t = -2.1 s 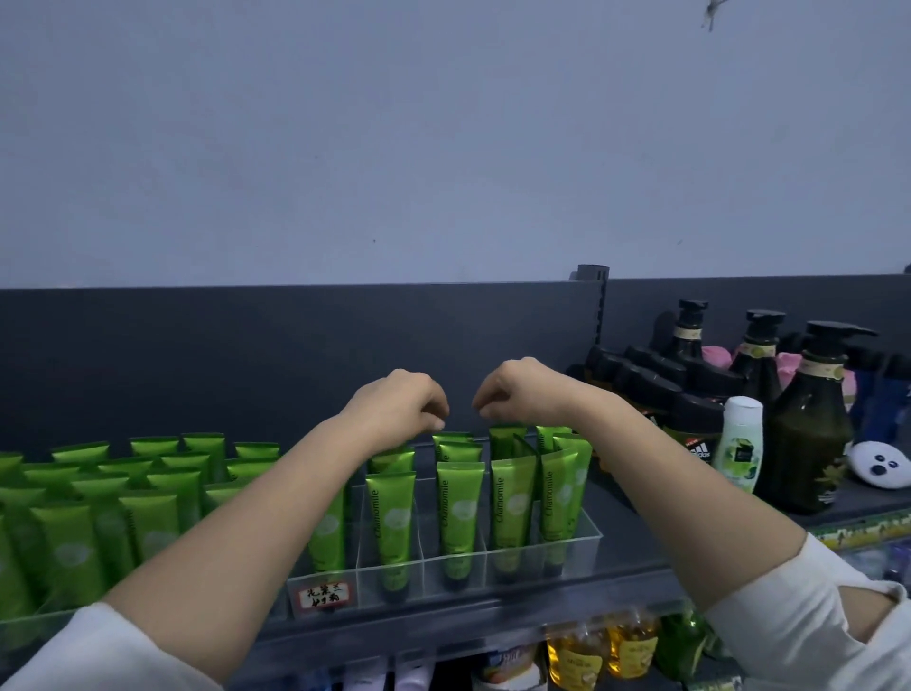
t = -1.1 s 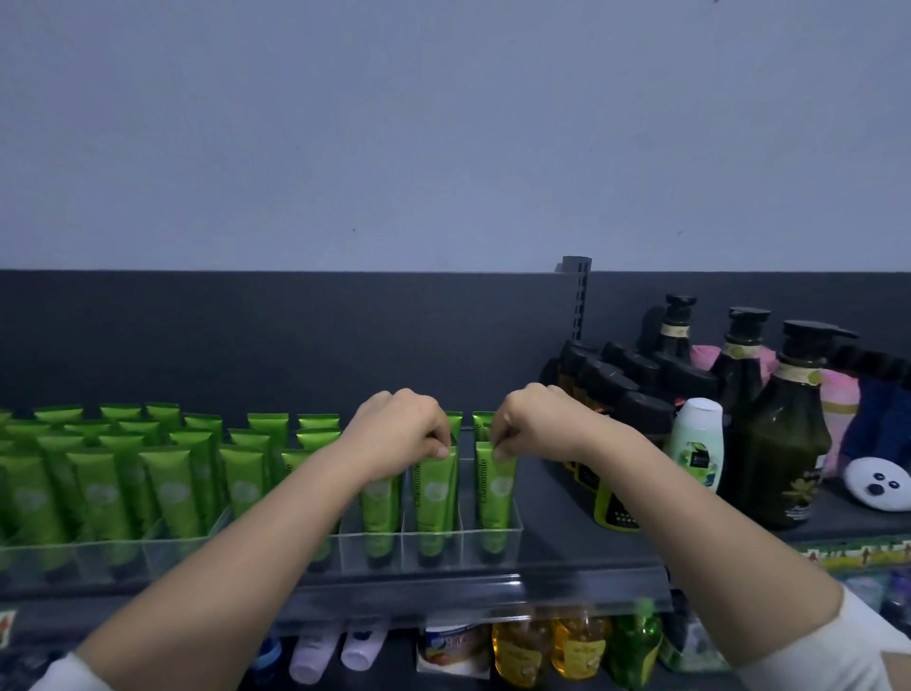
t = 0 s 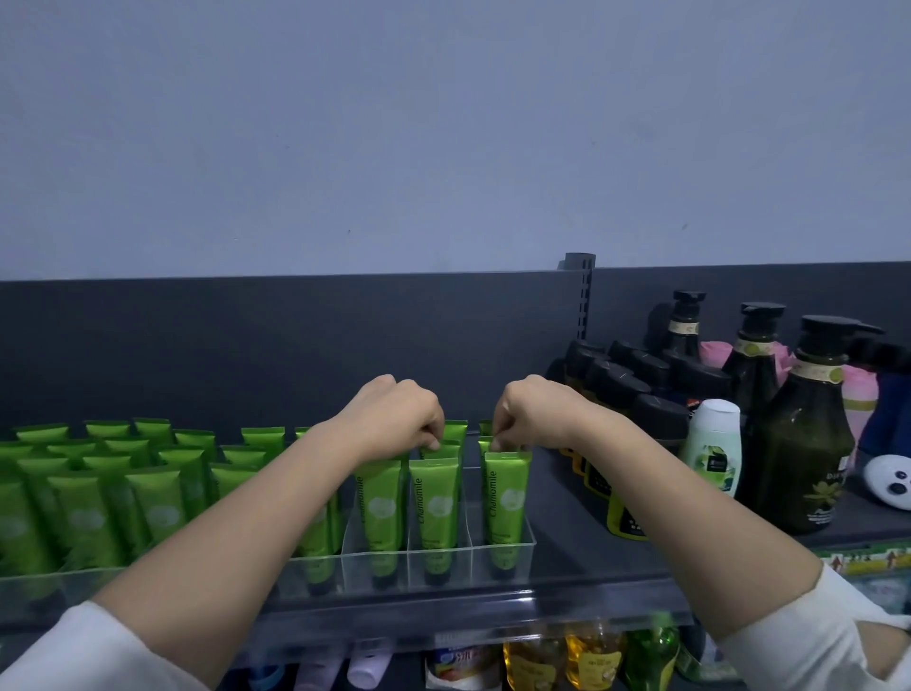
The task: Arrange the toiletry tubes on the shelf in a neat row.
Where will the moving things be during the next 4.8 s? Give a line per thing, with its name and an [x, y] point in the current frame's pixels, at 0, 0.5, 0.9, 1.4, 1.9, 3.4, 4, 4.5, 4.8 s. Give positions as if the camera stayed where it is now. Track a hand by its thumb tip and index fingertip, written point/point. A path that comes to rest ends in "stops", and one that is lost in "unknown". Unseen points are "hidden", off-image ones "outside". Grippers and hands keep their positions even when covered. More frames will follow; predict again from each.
left hand: [443, 433]/[442, 432] [440, 429]/[430, 427] [451, 419]/[455, 410] [438, 424]/[439, 424] [416, 400]/[422, 388] [154, 426]/[178, 416] [167, 430]/[181, 424] [166, 428]/[188, 418] [167, 422]/[183, 419]
right hand: [491, 445]/[494, 441] [499, 424]/[495, 425] [500, 427]/[493, 424] [500, 427]/[494, 429] [453, 398]/[441, 395] [197, 438]/[199, 433] [208, 435]/[210, 428] [205, 426]/[205, 418] [212, 426]/[214, 416]

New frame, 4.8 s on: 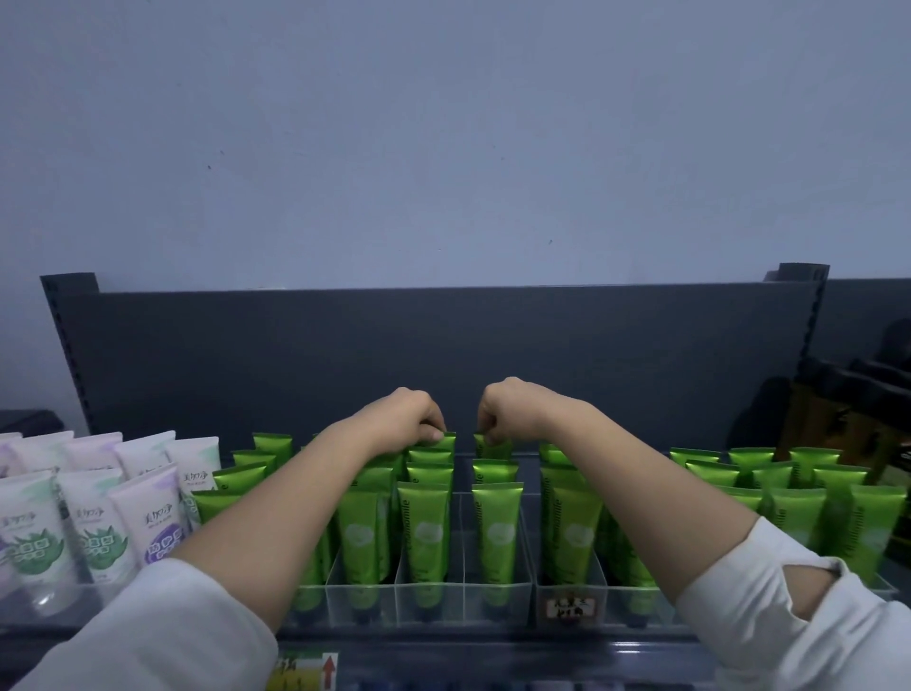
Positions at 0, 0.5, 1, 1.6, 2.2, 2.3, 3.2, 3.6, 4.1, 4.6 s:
white tube with purple label: [157, 530] [157, 530] [157, 530] [157, 530] [157, 530] [157, 530] [175, 548] [175, 561] stops
white tube with green label: [148, 456] [148, 456] [148, 456] [148, 456] [148, 456] [148, 456] [148, 456] [148, 456] [166, 473] [151, 478]
left hand: [437, 434]/[442, 430] [439, 432]/[445, 428] [440, 433]/[445, 429] [412, 405]/[422, 402] [79, 433]/[102, 425] [33, 444]/[56, 433] [122, 492]/[139, 481] [124, 434]/[147, 424] [160, 452]/[174, 448] [142, 463]/[170, 450]
right hand: [487, 439]/[478, 429] [493, 439]/[484, 436] [495, 448]/[484, 447] [449, 417]/[438, 414] [145, 437]/[133, 413] [110, 445]/[103, 420] [161, 507]/[165, 498] [172, 436]/[180, 426] [204, 458]/[217, 455] [189, 467]/[206, 450]

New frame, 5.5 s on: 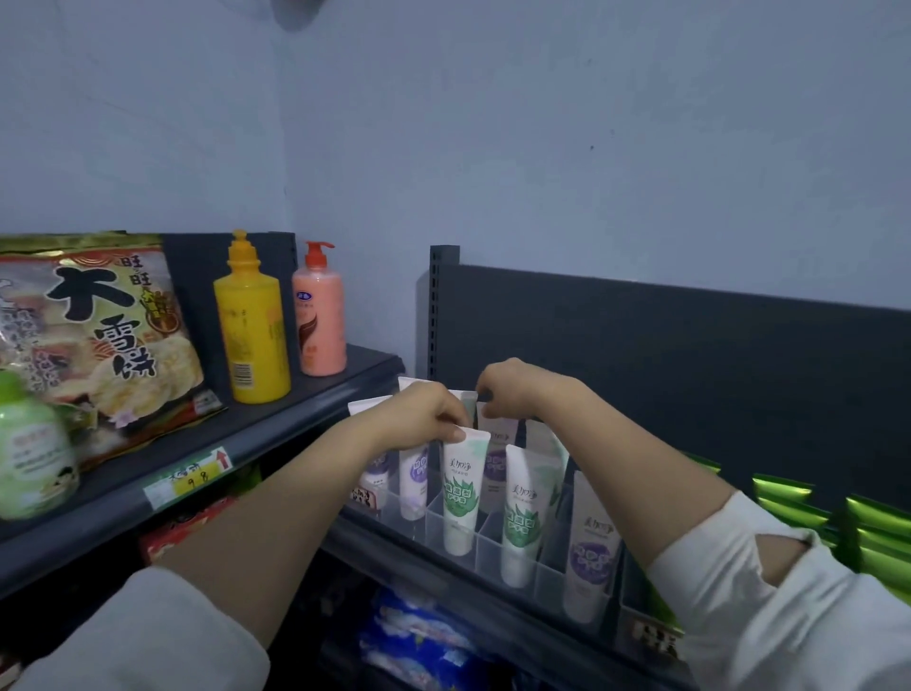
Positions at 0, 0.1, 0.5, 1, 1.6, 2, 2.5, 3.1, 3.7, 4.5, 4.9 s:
white tube with green label: [461, 427] [461, 427] [461, 427] [461, 427] [450, 442] stops
left hand: [458, 432]/[466, 435] [458, 430]/[467, 432] [470, 427]/[481, 428] [468, 433]/[485, 430] [430, 417]/[434, 401] [428, 419]/[442, 413] [433, 413]/[450, 415] [430, 415]/[450, 416] [419, 397]/[437, 391] [388, 409]/[401, 405] [386, 412]/[406, 404]
right hand: [488, 408]/[492, 406] [489, 410]/[499, 412] [486, 421]/[496, 422] [484, 422]/[500, 424] [460, 402]/[453, 392] [456, 397]/[458, 400] [455, 395]/[454, 403] [464, 393]/[456, 401] [444, 391]/[449, 389] [414, 390]/[415, 396] [411, 392]/[411, 392]

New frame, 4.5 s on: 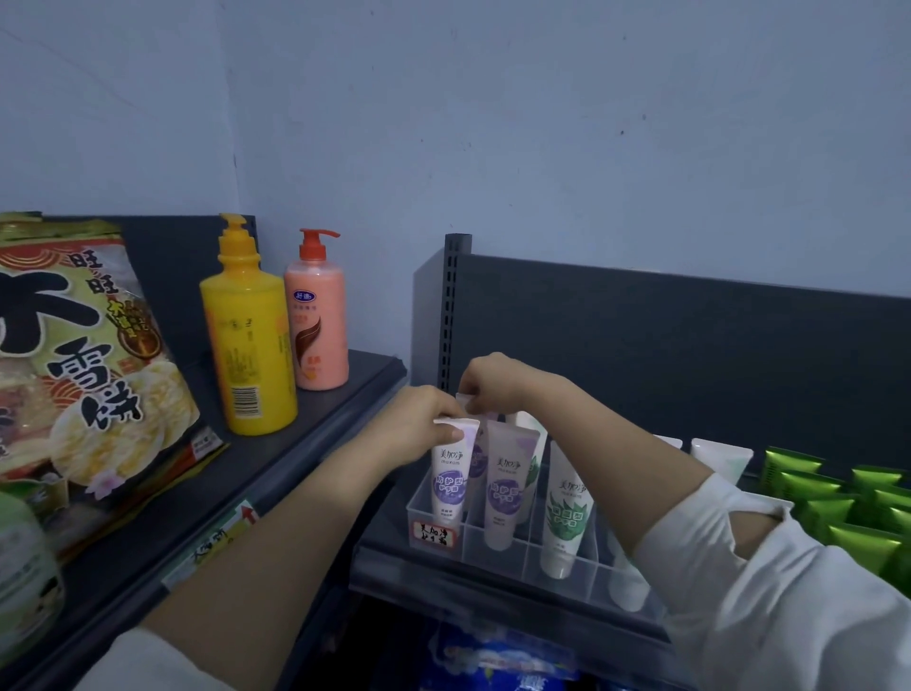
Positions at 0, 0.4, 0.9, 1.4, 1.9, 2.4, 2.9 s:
white tube with purple label: [505, 487] [505, 487] [505, 487] [507, 493] [514, 507] stops
left hand: [455, 430]/[466, 424] [454, 434]/[474, 422] [518, 416]/[529, 408] [538, 448]/[542, 444] [539, 456]/[547, 457] [542, 456]/[549, 444] [498, 426]/[506, 416]
right hand: [471, 403]/[471, 410] [471, 407]/[464, 405] [545, 402]/[536, 393] [582, 466]/[580, 458] [585, 467]/[583, 456] [582, 468]/[580, 452] [545, 437]/[541, 414]

